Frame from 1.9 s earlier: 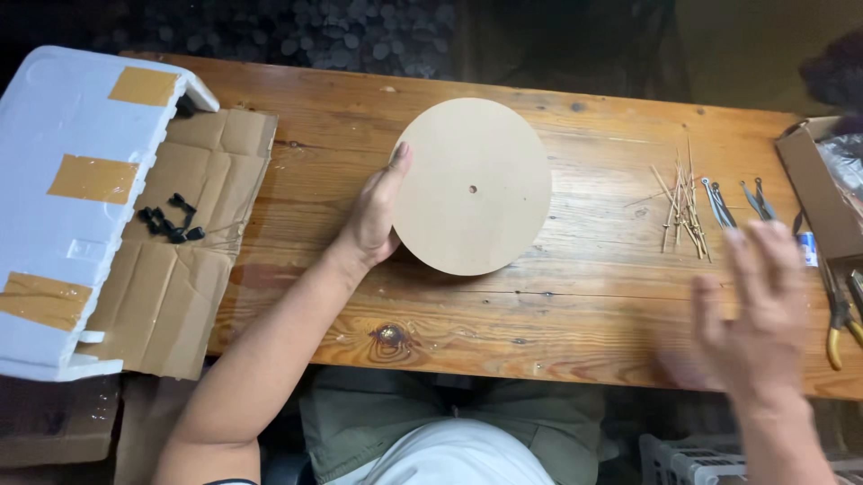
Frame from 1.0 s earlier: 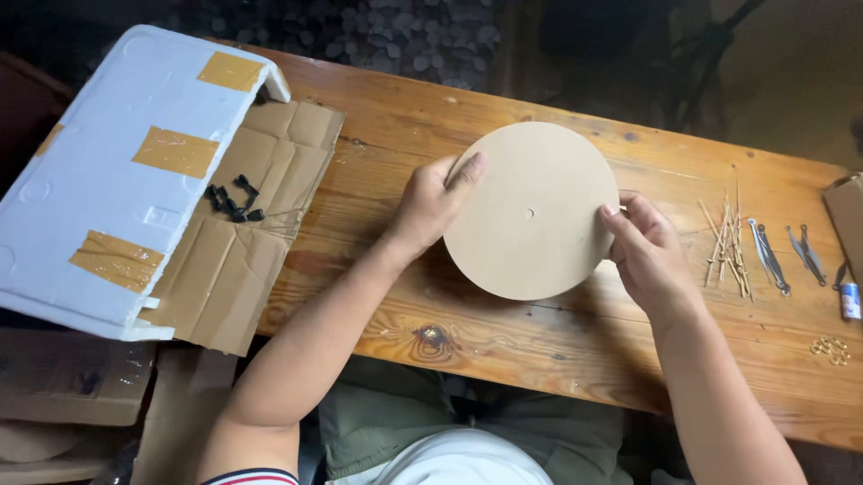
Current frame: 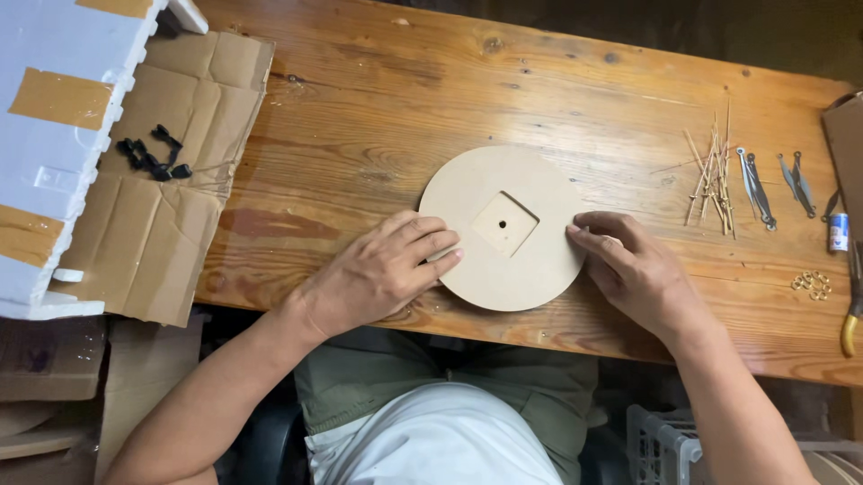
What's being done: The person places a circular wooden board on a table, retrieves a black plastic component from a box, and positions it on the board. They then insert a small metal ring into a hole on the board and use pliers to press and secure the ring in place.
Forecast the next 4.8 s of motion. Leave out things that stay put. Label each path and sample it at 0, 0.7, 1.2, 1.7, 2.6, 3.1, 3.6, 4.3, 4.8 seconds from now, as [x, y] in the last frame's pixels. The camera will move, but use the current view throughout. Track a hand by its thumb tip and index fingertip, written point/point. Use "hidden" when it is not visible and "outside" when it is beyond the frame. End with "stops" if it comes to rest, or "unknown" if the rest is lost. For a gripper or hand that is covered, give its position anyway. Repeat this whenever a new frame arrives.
left hand: [440, 257]/[456, 254] [468, 307]/[473, 233] [466, 299]/[460, 257] [213, 108]/[144, 34] [133, 31]/outside stops
right hand: [598, 252]/[572, 230] [532, 304]/[548, 222] [565, 250]/[562, 212] [432, 159]/[430, 148] [167, 33]/[181, 46] [154, 30]/[165, 34] [147, 33]/[157, 27] [169, 35]/[181, 52] [166, 36]/[176, 50]

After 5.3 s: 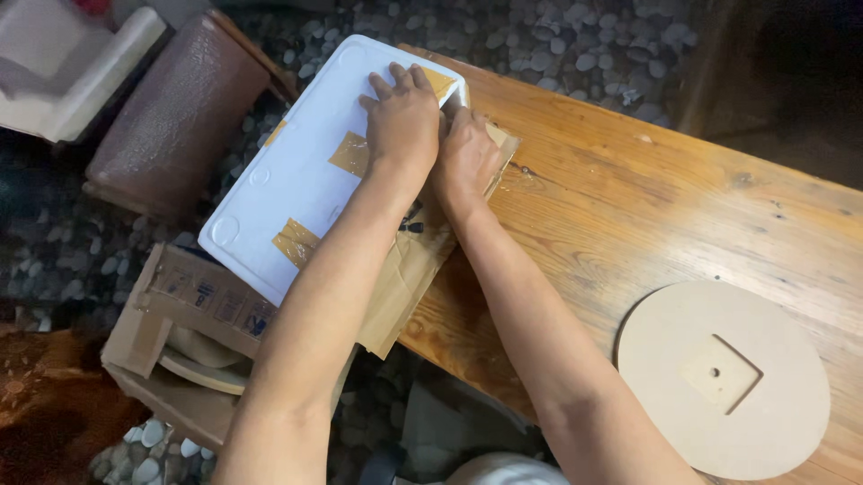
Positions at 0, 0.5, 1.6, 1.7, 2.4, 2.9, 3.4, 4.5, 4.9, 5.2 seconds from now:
white foam box with brown tape: [314, 166] [314, 166] [314, 166] [314, 166] [314, 166] [314, 166] [301, 162] stops
right hand: [443, 113]/[451, 127] [440, 116]/[445, 128] [445, 117]/[447, 126] [443, 115]/[446, 122] [442, 116]/[445, 126] [436, 114]/[450, 123] [438, 114]/[450, 108] [434, 116]/[450, 103] [438, 114]/[448, 109] [434, 116]/[471, 98]

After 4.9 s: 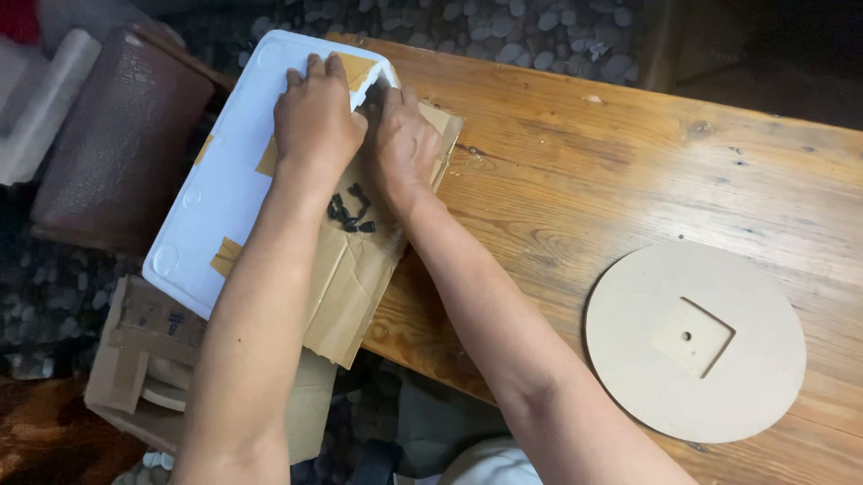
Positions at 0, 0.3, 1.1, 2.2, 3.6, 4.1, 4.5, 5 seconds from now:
left hand: [344, 115]/[329, 55] [360, 108]/[329, 53] [349, 111]/[331, 56] [369, 110]/[335, 58] [370, 84]/[352, 64] [368, 85]/[351, 64] [368, 83]/[349, 61] [365, 82]/[351, 54]
right hand: [373, 103]/[385, 96] [367, 106]/[403, 81] [367, 106]/[393, 68] [382, 93]/[397, 82] [379, 104]/[381, 102] [375, 96]/[375, 88] [378, 95]/[379, 93] [381, 99]/[384, 104]

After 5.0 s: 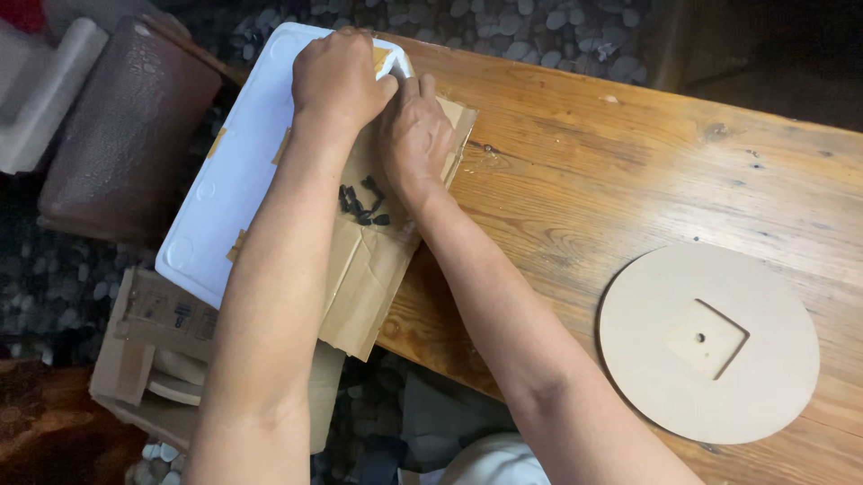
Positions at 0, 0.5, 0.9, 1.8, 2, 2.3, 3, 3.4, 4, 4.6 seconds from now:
white foam box with brown tape: [248, 162] [245, 163] [245, 162] [250, 161] [251, 163] [253, 163] [276, 192] [263, 190] [270, 181] [269, 178]
left hand: [380, 77]/[367, 49] [379, 76]/[363, 61] [376, 77]/[357, 65] [379, 77]/[360, 66] [380, 82]/[360, 66] [392, 102]/[370, 52] [293, 306]/[227, 235] [279, 304]/[234, 251] [284, 299]/[242, 253] [285, 299]/[246, 255]
right hand: [397, 95]/[399, 100] [405, 88]/[411, 74] [409, 86]/[412, 66] [385, 91]/[405, 75] [394, 88]/[401, 82] [397, 94]/[412, 79] [391, 136]/[404, 125] [328, 255]/[321, 245] [315, 249]/[321, 246] [309, 255]/[316, 249]

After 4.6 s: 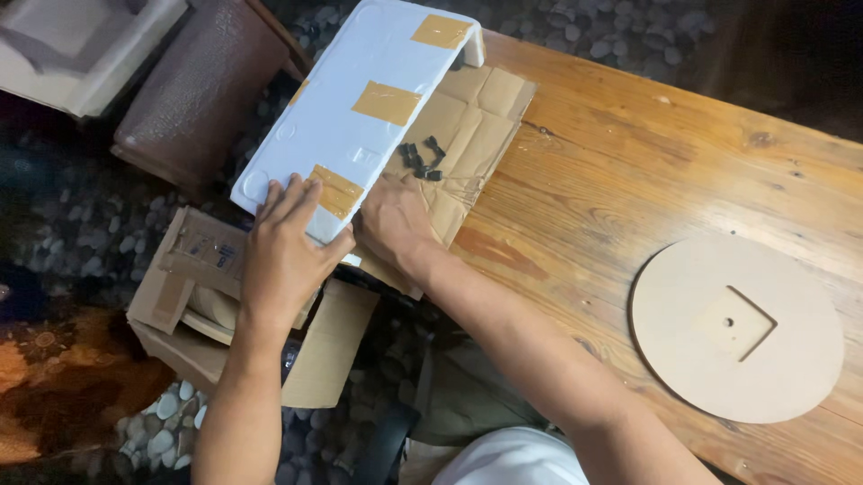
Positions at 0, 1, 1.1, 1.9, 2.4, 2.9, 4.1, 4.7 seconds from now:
black square clock mechanism: hidden hidden hidden hidden [415, 210] [653, 241] [766, 226] [779, 227]
left hand: [348, 232]/[321, 185] [335, 228]/[314, 174] [336, 229]/[314, 174] [339, 226]/[318, 175] [351, 231]/[328, 178] [559, 230]/[557, 183] [770, 209]/[758, 222] [756, 238]/[771, 180]
right hand: [362, 209]/[369, 205] [357, 205]/[365, 206] [354, 204]/[362, 201] [365, 215]/[374, 200] [422, 237]/[441, 228] [665, 268]/[658, 265] [775, 248]/[790, 213] [821, 254]/[856, 206]

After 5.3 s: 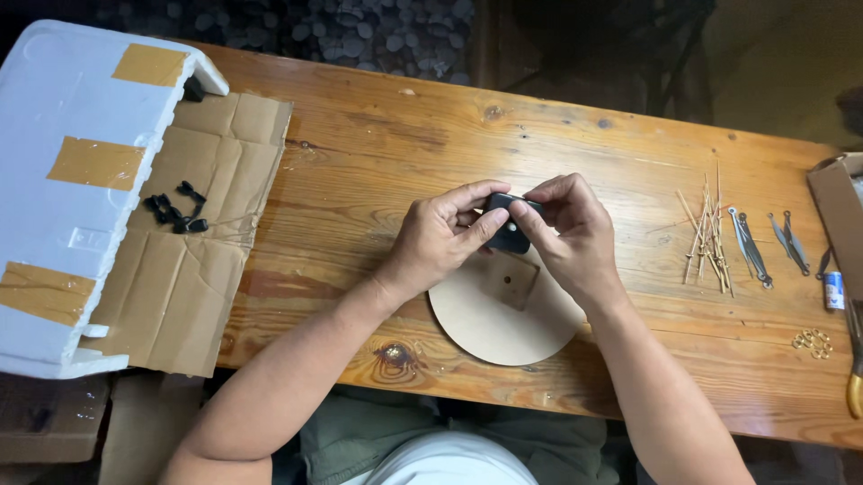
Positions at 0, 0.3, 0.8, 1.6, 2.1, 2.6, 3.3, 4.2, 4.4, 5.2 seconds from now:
round wooden board: [508, 283] [508, 283] [512, 284] [527, 243] [511, 172] [508, 177] [501, 180] [500, 178] [503, 181] [509, 187]
black square clock mechanism: [511, 222] [492, 210] [573, 176] [646, 224] [636, 150] [568, 182] [560, 184] [560, 187] [538, 191] [517, 197]
left hand: [501, 215]/[506, 183] [484, 193]/[487, 176] [468, 205]/[454, 192] [497, 211]/[486, 162] [463, 151]/[470, 152] [460, 157]/[462, 164] [450, 150]/[457, 166] [443, 152]/[454, 165] [452, 156]/[462, 169] [459, 164]/[471, 183]
right hand: [526, 204]/[536, 195] [536, 214]/[531, 169] [567, 200]/[572, 188] [648, 242]/[645, 227] [639, 173]/[643, 150] [575, 204]/[590, 173] [578, 211]/[580, 184] [570, 212]/[603, 156] [543, 225]/[579, 164] [512, 227]/[554, 173]

